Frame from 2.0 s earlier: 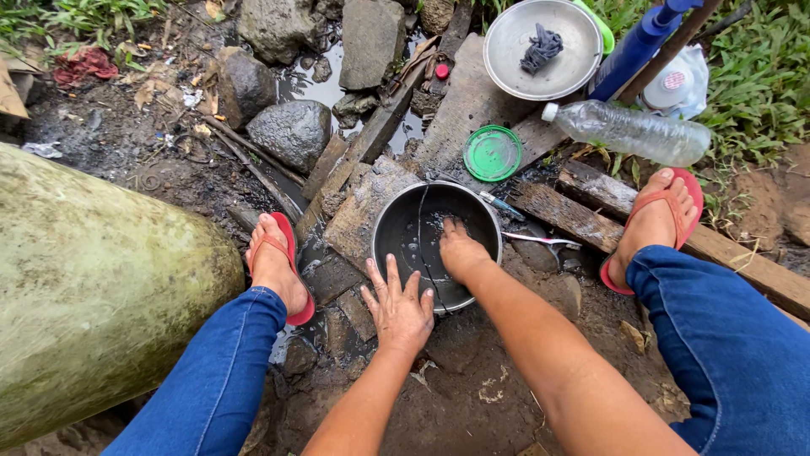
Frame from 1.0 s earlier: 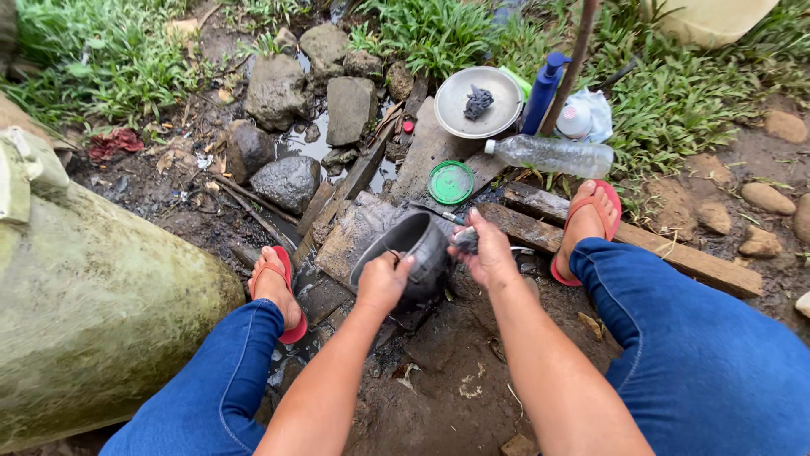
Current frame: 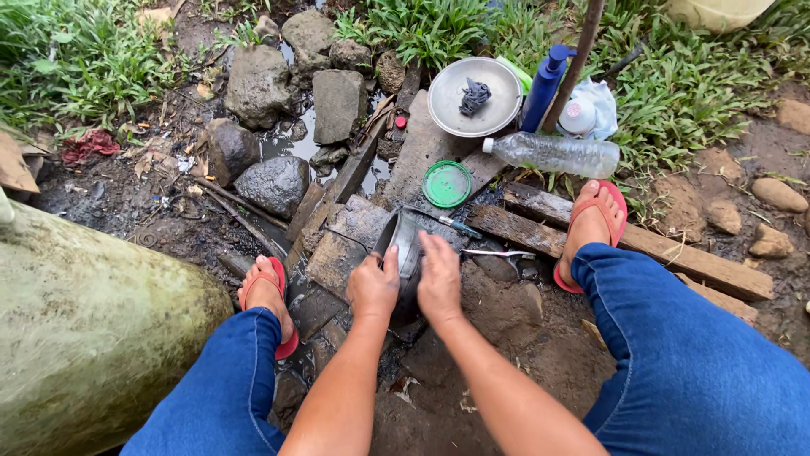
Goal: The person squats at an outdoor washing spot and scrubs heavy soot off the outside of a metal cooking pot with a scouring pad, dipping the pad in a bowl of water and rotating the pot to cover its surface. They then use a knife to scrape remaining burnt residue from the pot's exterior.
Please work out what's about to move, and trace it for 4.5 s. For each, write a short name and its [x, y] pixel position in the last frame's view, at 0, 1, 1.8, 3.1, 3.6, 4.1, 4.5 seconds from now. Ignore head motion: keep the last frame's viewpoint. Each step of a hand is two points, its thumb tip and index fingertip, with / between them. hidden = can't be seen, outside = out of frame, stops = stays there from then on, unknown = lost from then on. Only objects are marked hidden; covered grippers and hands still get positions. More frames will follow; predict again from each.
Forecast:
sooty metal cooking pot: [405, 263] [403, 266] [399, 263] [396, 284] [388, 281] [398, 276] [397, 279]
small gray-white scouring pad: hidden hidden hidden [421, 263] [396, 267] [421, 255] [424, 259]
left hand: [394, 248]/[382, 259] [385, 256]/[370, 270] [386, 259]/[371, 271] [389, 267]/[360, 243] [363, 248]/[368, 265] [378, 239]/[381, 255] [378, 242]/[380, 259]
right hand: [428, 259]/[425, 232] [443, 242]/[437, 228] [430, 231]/[423, 216] [422, 273]/[418, 248] [407, 290]/[394, 266] [427, 259]/[420, 235] [426, 264]/[421, 249]

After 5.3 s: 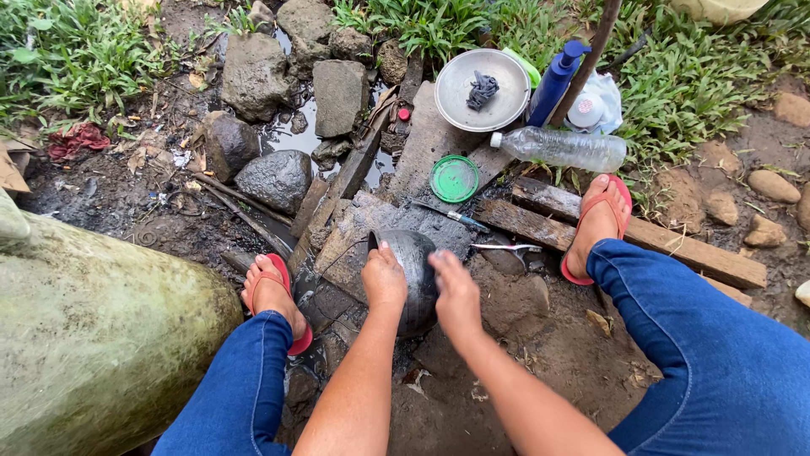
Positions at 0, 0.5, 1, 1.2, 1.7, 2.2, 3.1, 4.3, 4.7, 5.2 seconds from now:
sooty metal cooking pot: [409, 280] [407, 282] [397, 287] [393, 286] [394, 289] [394, 289] [409, 323] [409, 285] stops
small gray-white scouring pad: hidden hidden hidden hidden hidden hidden [440, 312] hidden [445, 260] [429, 276]
left hand: [384, 244]/[386, 258] [382, 258]/[381, 273] [361, 266]/[364, 283] [360, 264]/[363, 280] [361, 270]/[363, 285] [361, 272]/[363, 287] [381, 274]/[389, 286] [387, 252]/[383, 274] stops
right hand: [442, 280]/[429, 258] [439, 263]/[424, 244] [426, 265]/[411, 247] [418, 289]/[397, 275] [415, 265]/[402, 247] [421, 257]/[410, 239] [443, 317]/[436, 297] [437, 284]/[426, 265] [446, 266]/[441, 247] [436, 286]/[426, 264]

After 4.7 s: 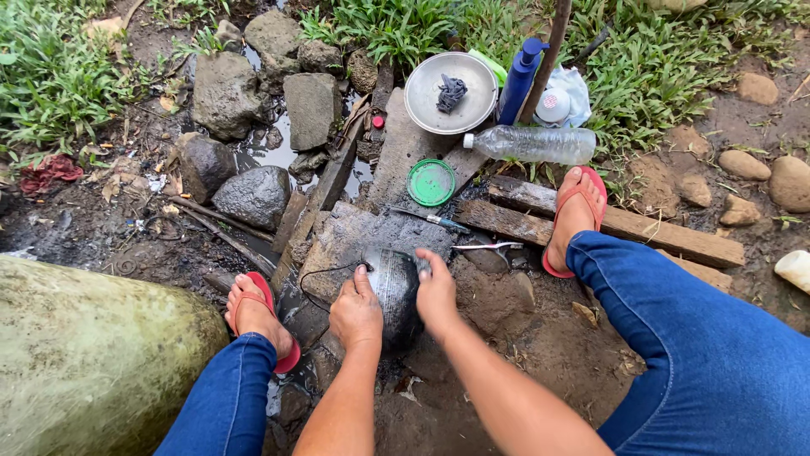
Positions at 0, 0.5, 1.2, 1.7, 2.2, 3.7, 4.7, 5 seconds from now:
small gray-white scouring pad: [421, 266] [406, 284] [416, 257] [395, 269] [401, 261] [407, 257] [424, 266] [400, 269]
left hand: [360, 269]/[359, 285] [359, 269]/[359, 288] [357, 281]/[357, 300] [357, 282]/[357, 301] [357, 283]/[357, 302] [355, 286]/[357, 303] stops
right hand: [423, 272]/[417, 254] [414, 293]/[402, 272] [414, 263]/[409, 246] [405, 270]/[397, 253] [403, 267]/[397, 251] [401, 264]/[401, 246] [417, 267]/[422, 258] [402, 273]/[402, 263]

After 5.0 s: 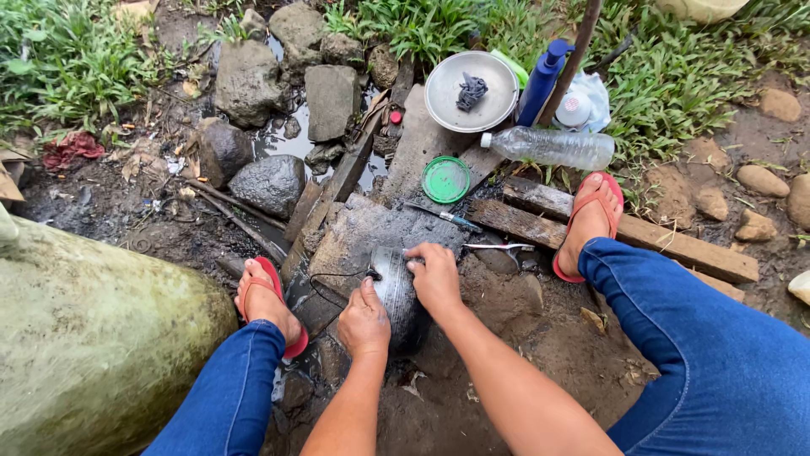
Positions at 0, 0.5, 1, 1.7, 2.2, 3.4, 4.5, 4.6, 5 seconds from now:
sooty metal cooking pot: [397, 296] [396, 308] [402, 337] [394, 297] stops
small gray-white scouring pad: [414, 262] [415, 300] [426, 347] [414, 268] [415, 254] [417, 273] [425, 256] [427, 255] [433, 262]
left hand: [367, 280]/[370, 294] [370, 301]/[345, 305] [379, 283]/[378, 290] [361, 263]/[363, 281] [359, 265]/[361, 282] stops
right hand: [416, 266]/[416, 256] [412, 303]/[410, 293] [424, 343]/[422, 326] [421, 281]/[409, 264] [419, 267]/[412, 251] [423, 283]/[419, 266] [425, 264]/[423, 249] [423, 259]/[422, 245] [430, 269]/[432, 256]

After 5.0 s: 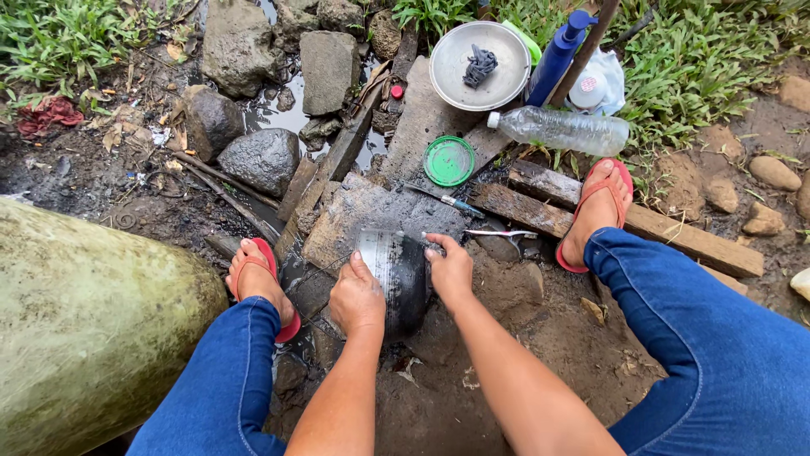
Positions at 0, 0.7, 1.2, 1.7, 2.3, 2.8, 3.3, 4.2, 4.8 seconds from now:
small gray-white scouring pad: [434, 247] [421, 213] stops
knife with blue-green handle: [447, 199] [447, 199] [428, 197] [467, 218] [438, 286] [439, 283] [440, 283] [435, 290] [437, 283]
right hand: [429, 254]/[432, 240] [427, 220]/[424, 213] [441, 208]/[441, 204] [469, 231]/[471, 219] [440, 298]/[439, 271] [439, 294]/[436, 268] [444, 289]/[441, 270] [439, 296]/[434, 276] [441, 288]/[437, 273]

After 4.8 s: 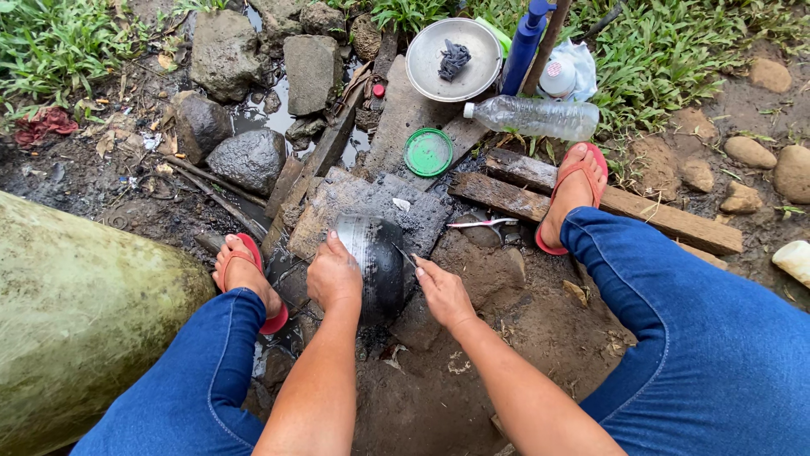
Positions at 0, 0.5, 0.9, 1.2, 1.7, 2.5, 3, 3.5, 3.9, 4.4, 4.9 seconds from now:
knife with blue-green handle: [414, 265] [410, 259] [411, 249] [407, 259] [409, 251] [405, 248] [403, 255] [405, 273] [399, 245] [412, 216] [431, 173]
left hand: [331, 232]/[334, 252] [328, 238]/[332, 256] [327, 245]/[331, 260] [327, 241]/[331, 259] [330, 255]/[334, 268] [328, 254]/[333, 268] [330, 236]/[335, 254] stops
right hand: [419, 272]/[417, 259] [416, 267]/[413, 257] [419, 259]/[417, 253] [415, 264]/[416, 274] [415, 251]/[420, 271] [412, 245]/[415, 264] [406, 258]/[423, 274] [395, 264]/[417, 275] [401, 244]/[416, 257] [417, 218]/[432, 233] [403, 212]/[393, 200]

